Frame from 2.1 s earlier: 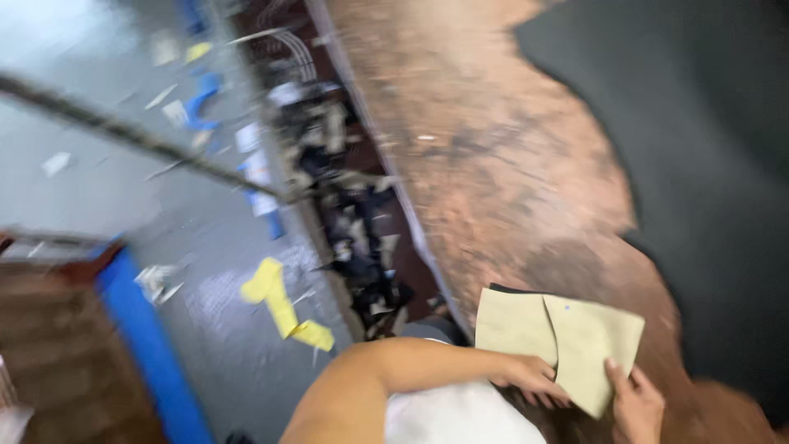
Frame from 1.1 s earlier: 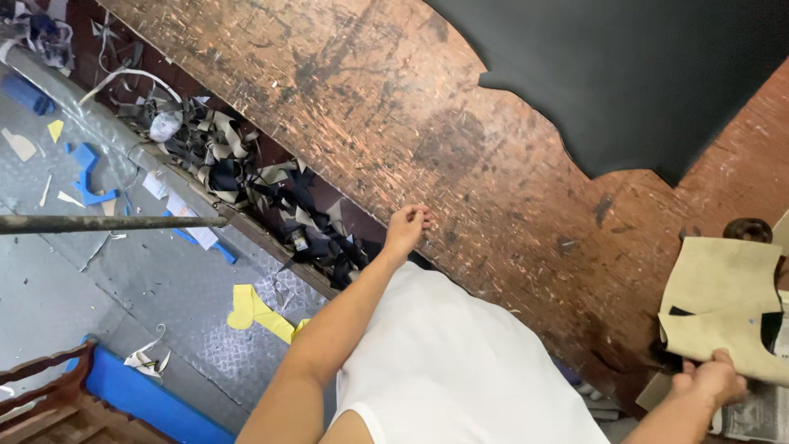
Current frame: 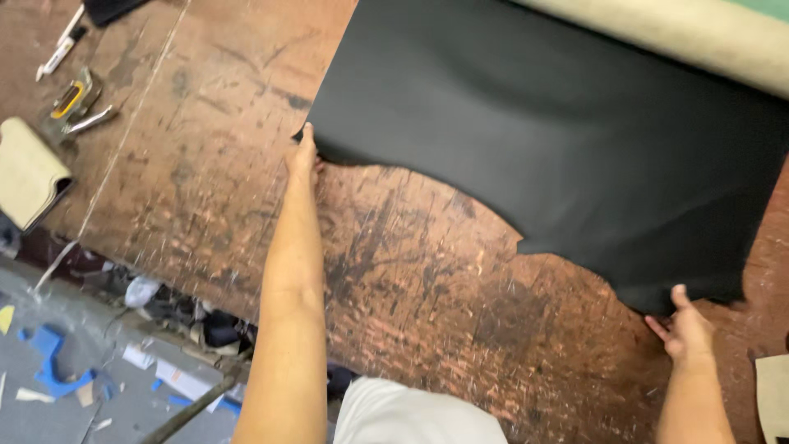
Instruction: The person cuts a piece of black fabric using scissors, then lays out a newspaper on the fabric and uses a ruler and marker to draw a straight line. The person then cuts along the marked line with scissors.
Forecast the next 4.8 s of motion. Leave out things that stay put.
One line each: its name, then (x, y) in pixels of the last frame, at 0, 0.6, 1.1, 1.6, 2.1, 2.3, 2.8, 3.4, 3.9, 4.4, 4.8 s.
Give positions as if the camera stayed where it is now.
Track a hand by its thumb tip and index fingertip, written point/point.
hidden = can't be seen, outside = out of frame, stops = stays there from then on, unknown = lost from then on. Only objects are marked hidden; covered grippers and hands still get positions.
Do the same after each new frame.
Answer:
roll of black leather-like fabric: (555, 142) (535, 157) (481, 256) (450, 298) (464, 292) (454, 280) (437, 200) (468, 220) (467, 235) (458, 257) (452, 265)
left hand: (311, 116)/(311, 133) (303, 170)/(294, 177) (244, 282)/(227, 297) (226, 298)/(199, 315) (254, 294)/(227, 277) (317, 291)/(299, 270) (322, 280)/(306, 260) (229, 265)/(207, 260) (215, 253)/(204, 268) (205, 268)/(192, 278) (233, 268)/(216, 258)
right hand: (679, 283)/(670, 292) (664, 313)/(679, 325) (598, 420)/(611, 433) outside (561, 301)/(588, 286) (508, 234)/(556, 198) (551, 100)/(583, 64) (621, 403)/(661, 414) (642, 415)/(654, 429) (640, 434)/(649, 443) (634, 433)/(660, 440)

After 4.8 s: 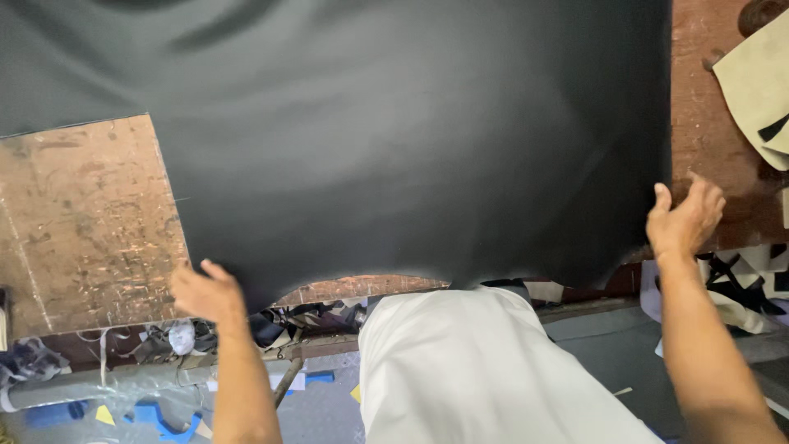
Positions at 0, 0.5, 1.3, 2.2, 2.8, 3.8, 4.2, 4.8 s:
folded beige-backed black fabric piece: (758, 92) (758, 92) (758, 92) (726, 112) (720, 129) stops
left hand: (211, 260)/(189, 260) (311, 242)/(290, 221) (545, 152)/(543, 116) (612, 212)/(606, 182) (618, 223)/(611, 191) (608, 219)/(586, 204) (649, 219)/(631, 202) (700, 235)/(687, 215)
right hand: (656, 188)/(684, 179) (606, 209)/(639, 187) (599, 254)/(613, 225) outside outside unknown

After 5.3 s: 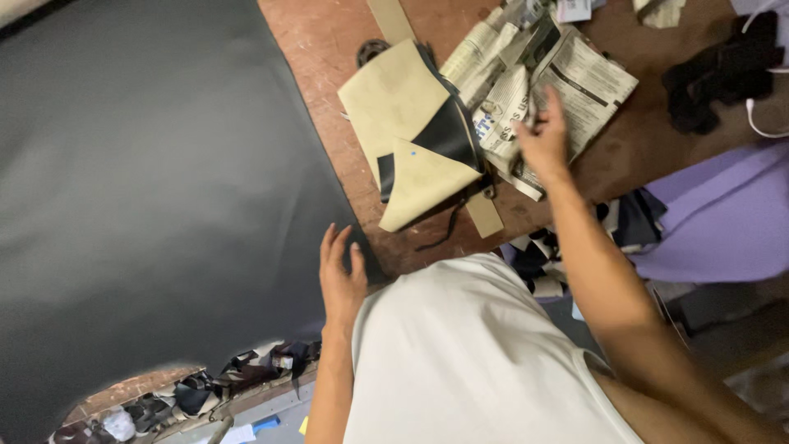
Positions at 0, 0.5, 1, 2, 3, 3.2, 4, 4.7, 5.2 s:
stack of folded newspapers: (552, 105) (560, 144) (580, 151) (579, 148) (582, 147) (592, 152) (610, 152) (594, 160) (600, 157)
folded newspaper sheet: hidden hidden hidden hidden hidden hidden (625, 123) (599, 122) (362, 59)
left hand: (354, 245)/(348, 227) (353, 257)/(349, 240) (372, 276)/(368, 259) (354, 276)/(351, 260) (480, 200)/(480, 182) (505, 147)/(486, 126) (604, 157)/(602, 143) (637, 84)/(626, 88) (277, 129)/(275, 93)
right hand: (520, 130)/(550, 89) (663, 217)/(704, 206) (505, 173)/(521, 140) (590, 209)/(586, 206) (620, 206)/(623, 207) (623, 209)/(625, 211) (617, 216)/(626, 216) (592, 222)/(571, 213) (614, 205)/(622, 201)

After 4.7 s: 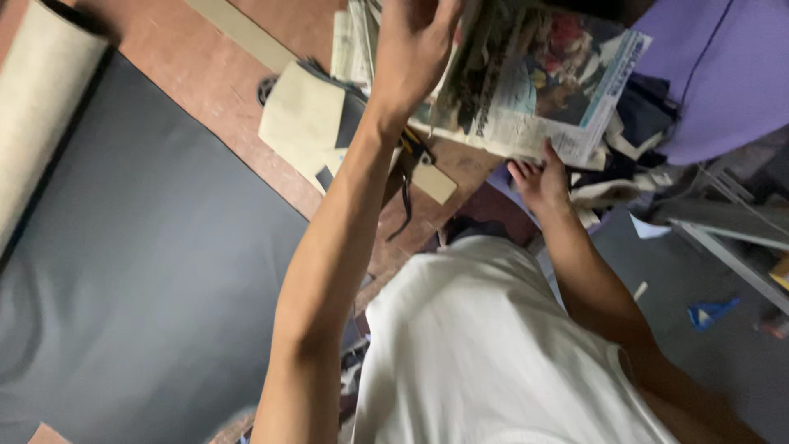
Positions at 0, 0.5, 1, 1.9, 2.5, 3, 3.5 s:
stack of folded newspapers: (524, 74) (510, 70) (426, 62) (388, 99) stops
folded newspaper sheet: (450, 43) (185, 97) (115, 370) (221, 293) (261, 295) (223, 282) (228, 305)
left hand: outside (136, 180)/(129, 153) (153, 430)/(147, 424) (166, 361)/(169, 343) (331, 321)/(274, 298) (206, 339)/(165, 337) (222, 380)/(227, 375)
right hand: (552, 134)/(535, 135) (548, 109)/(561, 101) (410, 91)/(402, 57) (299, 246)/(294, 234) (302, 274)/(301, 256) (255, 238)/(253, 221) unknown

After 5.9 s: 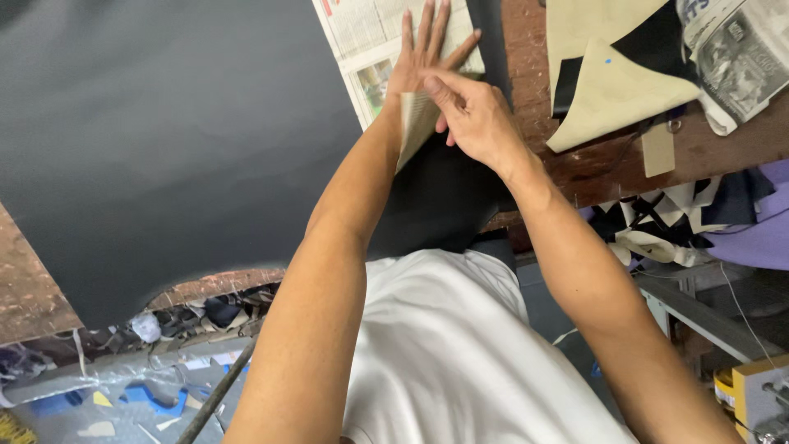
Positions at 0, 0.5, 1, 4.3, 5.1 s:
folded newspaper sheet: (397, 55) (424, 110) (424, 124) (418, 100) (421, 118)
left hand: (464, 97)/(484, 23) (475, 96)/(480, 26) (462, 102)/(455, 55) unknown
right hand: (428, 84)/(422, 74) (476, 179)/(481, 173) (476, 179)/(499, 163) (473, 180)/(493, 123) (475, 183)/(494, 129)

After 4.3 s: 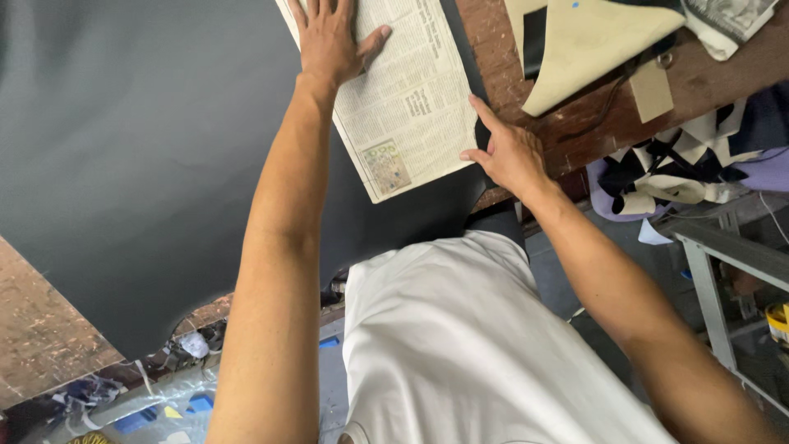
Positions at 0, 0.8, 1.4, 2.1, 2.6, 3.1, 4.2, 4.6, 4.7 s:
folded beige-backed black fabric piece: (589, 37) (589, 37) (589, 37) (589, 37) (589, 37) (584, 3) outside outside outside
folded newspaper sheet: (388, 86) (394, 105) stops
right hand: (463, 158)/(474, 94) (465, 160)/(476, 100) (465, 160)/(474, 96) (474, 156)/(483, 102) (502, 147)/(498, 112) (536, 126)/(515, 83) outside outside outside

